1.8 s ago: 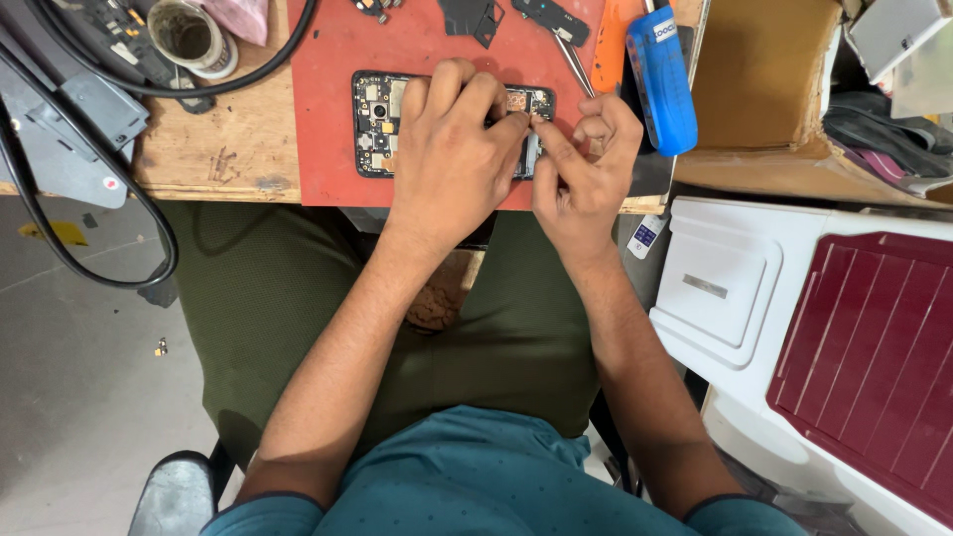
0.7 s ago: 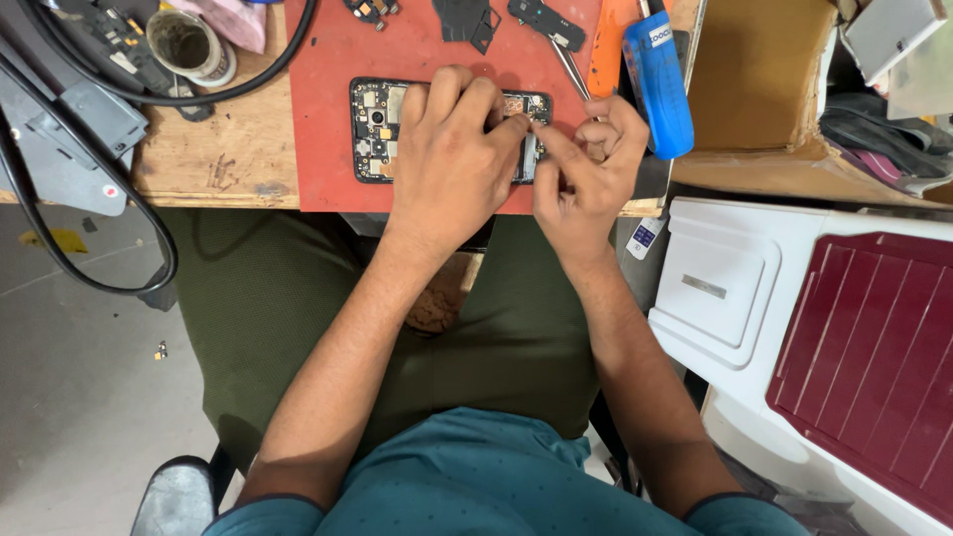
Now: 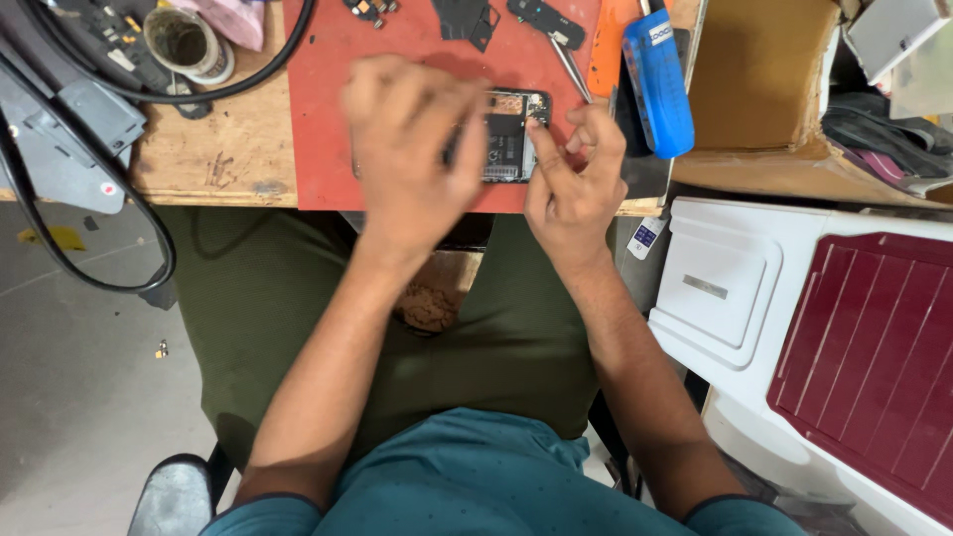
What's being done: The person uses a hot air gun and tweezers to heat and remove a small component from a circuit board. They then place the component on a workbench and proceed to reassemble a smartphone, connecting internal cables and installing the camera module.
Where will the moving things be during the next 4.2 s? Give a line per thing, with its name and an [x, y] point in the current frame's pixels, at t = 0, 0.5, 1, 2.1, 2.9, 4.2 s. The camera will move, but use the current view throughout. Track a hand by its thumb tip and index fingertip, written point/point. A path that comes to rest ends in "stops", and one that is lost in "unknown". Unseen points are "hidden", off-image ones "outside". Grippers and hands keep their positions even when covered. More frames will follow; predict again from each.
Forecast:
black phone flex cable: [503, 124] [463, 122] [467, 123] [461, 106] [489, 113] [486, 110]
left hand: [472, 109]/[479, 85] [403, 115]/[404, 89] [422, 131]/[418, 113] [468, 124]/[441, 78] [462, 101]/[459, 99] [497, 135]/[506, 121]
right hand: [550, 150]/[531, 122] [547, 159]/[526, 127] [553, 144]/[549, 113] [498, 122]/[478, 108] [529, 150]/[528, 124] [529, 151]/[527, 126]

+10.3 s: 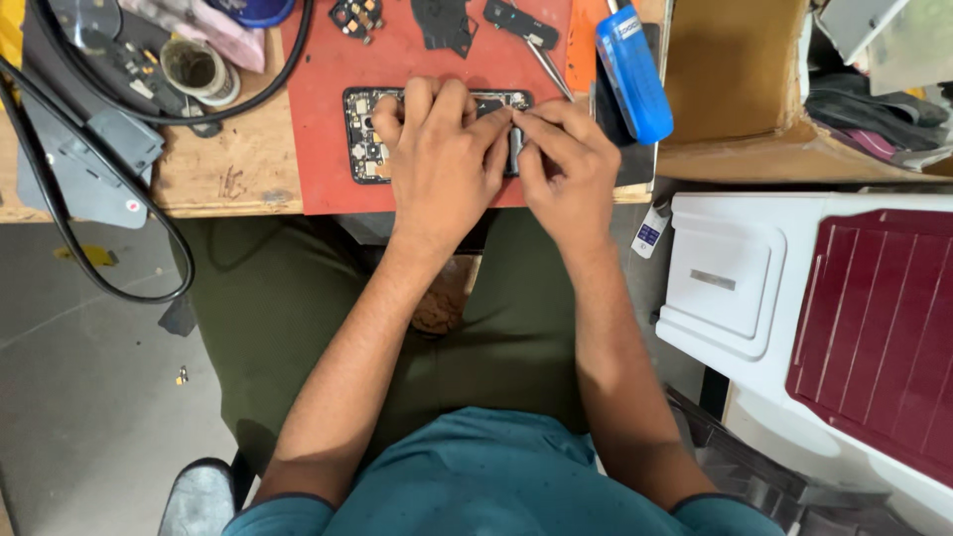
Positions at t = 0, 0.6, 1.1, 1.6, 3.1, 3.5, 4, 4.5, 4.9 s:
black phone flex cable: [487, 106] [477, 110] [471, 93] [467, 99] [461, 98] [453, 91] [450, 97] [451, 102] [455, 93]
left hand: [506, 130]/[506, 112] [442, 115]/[442, 96] [373, 100]/[365, 79] [376, 101]/[365, 79] [385, 109]/[365, 83] [383, 106]/[360, 81] [382, 113]/[362, 86] [379, 110]/[357, 86] [376, 113]/[354, 87]
right hand: [533, 143]/[523, 116] [532, 154]/[521, 134] [407, 101]/[402, 72] [402, 109]/[398, 81] [400, 110]/[403, 98] [433, 129]/[398, 114] [441, 148]/[394, 121] [434, 156]/[395, 127] [450, 152]/[395, 118]

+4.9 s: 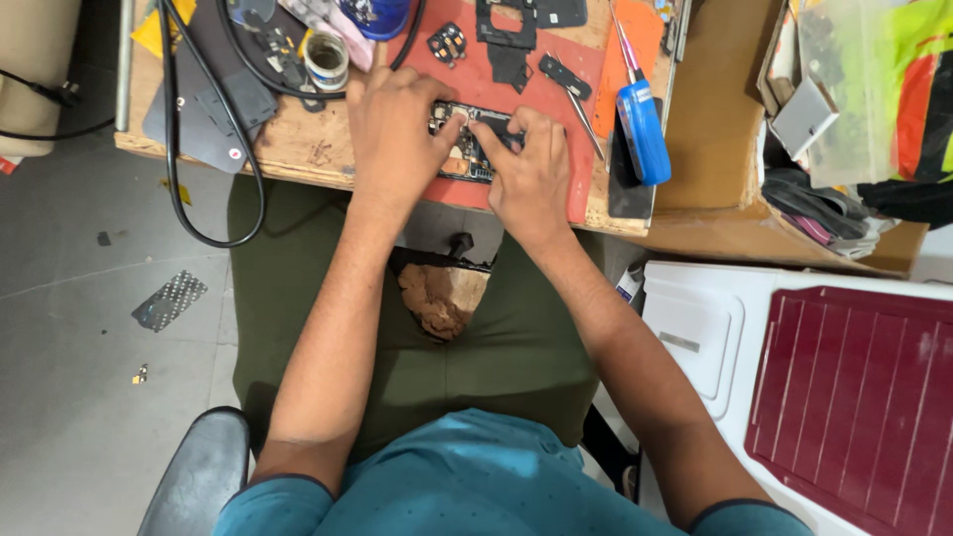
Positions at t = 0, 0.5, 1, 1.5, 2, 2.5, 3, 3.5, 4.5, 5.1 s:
black camera lens cover module: [448, 43] [448, 43] [448, 43] [446, 44] [546, 187] [639, 280] [611, 258] [587, 240] hidden [469, 102]
pink cleaning cloth: [338, 30] [338, 30] [338, 30] [338, 30] [338, 30] [338, 30] [338, 30] [338, 30] outside [586, 132]
left hand: [459, 118]/[449, 96] [462, 117]/[453, 95] [466, 124]/[445, 92] [457, 119]/[443, 89] [506, 139]/[510, 140] [640, 293]/[632, 283] [656, 439]/[638, 423] [582, 224]/[575, 225] [478, 120]/[470, 99] [486, 106]/[471, 117]
right hand: [508, 157]/[477, 122] [504, 158]/[478, 122] [519, 152]/[498, 114] [465, 47]/[451, 21] [584, 163]/[589, 156] [694, 299]/[710, 287] [890, 464]/[756, 468] [611, 241]/[640, 223] [381, 41]/[380, 31] [593, 98]/[600, 100]

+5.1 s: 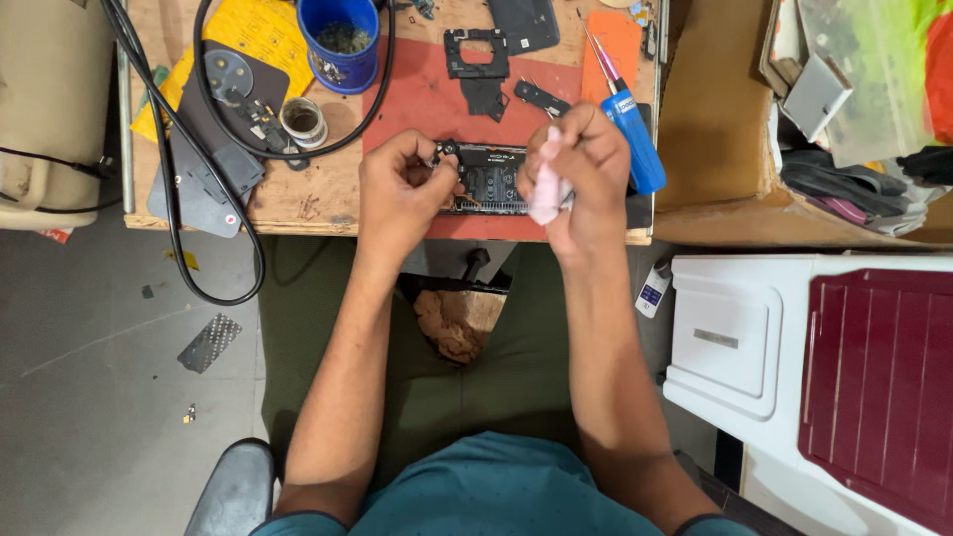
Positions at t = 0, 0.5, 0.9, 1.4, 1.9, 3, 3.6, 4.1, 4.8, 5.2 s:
black camera lens cover module: [444, 152] [504, 197] [529, 201] [543, 220] [555, 248] [554, 275] [557, 276] [571, 301] [604, 359] [606, 372]
pink cleaning cloth: [548, 182] [557, 252] [572, 234] [581, 255] [580, 260] [578, 277] [537, 285] [607, 318] [636, 370] [629, 406]
left hand: [458, 156]/[444, 169] [509, 211]/[479, 222] [525, 222]/[514, 189] [533, 244]/[536, 220] [563, 279]/[543, 228] [554, 291]/[548, 247] [561, 308]/[546, 247] [576, 336]/[556, 214] [604, 401]/[598, 256] [608, 403]/[626, 286]
right hand: [553, 146]/[561, 146] [545, 221]/[566, 215] [558, 222]/[579, 200] [565, 239]/[575, 230] [581, 271]/[576, 251] [571, 287]/[566, 268] [572, 279]/[593, 273] [589, 314]/[605, 297] [613, 373]/[646, 364] [618, 378]/[636, 363]

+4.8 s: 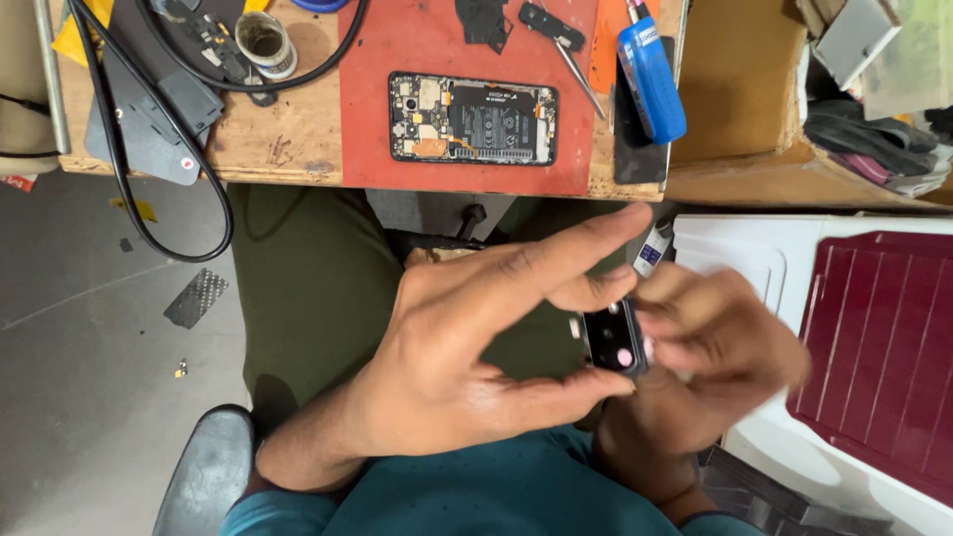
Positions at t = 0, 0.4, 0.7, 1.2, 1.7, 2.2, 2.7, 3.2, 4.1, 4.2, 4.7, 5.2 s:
black camera lens cover module: [612, 337] [613, 348] [594, 312] [492, 189] [355, 94] [409, 122] [428, 109] [412, 107] hidden hidden hidden hidden
pink cleaning cloth: [649, 348] [636, 382] [623, 304] [554, 249] outside outside stops
left hand: [613, 387]/[612, 216] [617, 386]/[646, 252] [603, 359]/[602, 205] [505, 218]/[466, 87] [366, 94]/[343, 77] [389, 102]/[373, 113] [391, 119]/[381, 89] [398, 116]/[402, 69] [417, 126]/[413, 93] stops
right hand: [620, 349]/[658, 337] [623, 350]/[642, 333] [597, 345]/[623, 357] [567, 222]/[574, 211] [559, 7]/outside [388, 150]/[398, 81] [424, 149]/[431, 85] [420, 138]/[423, 105] [452, 127]/[444, 112] [448, 130]/[439, 115] [441, 145]/[438, 117] [451, 139]/[447, 116]

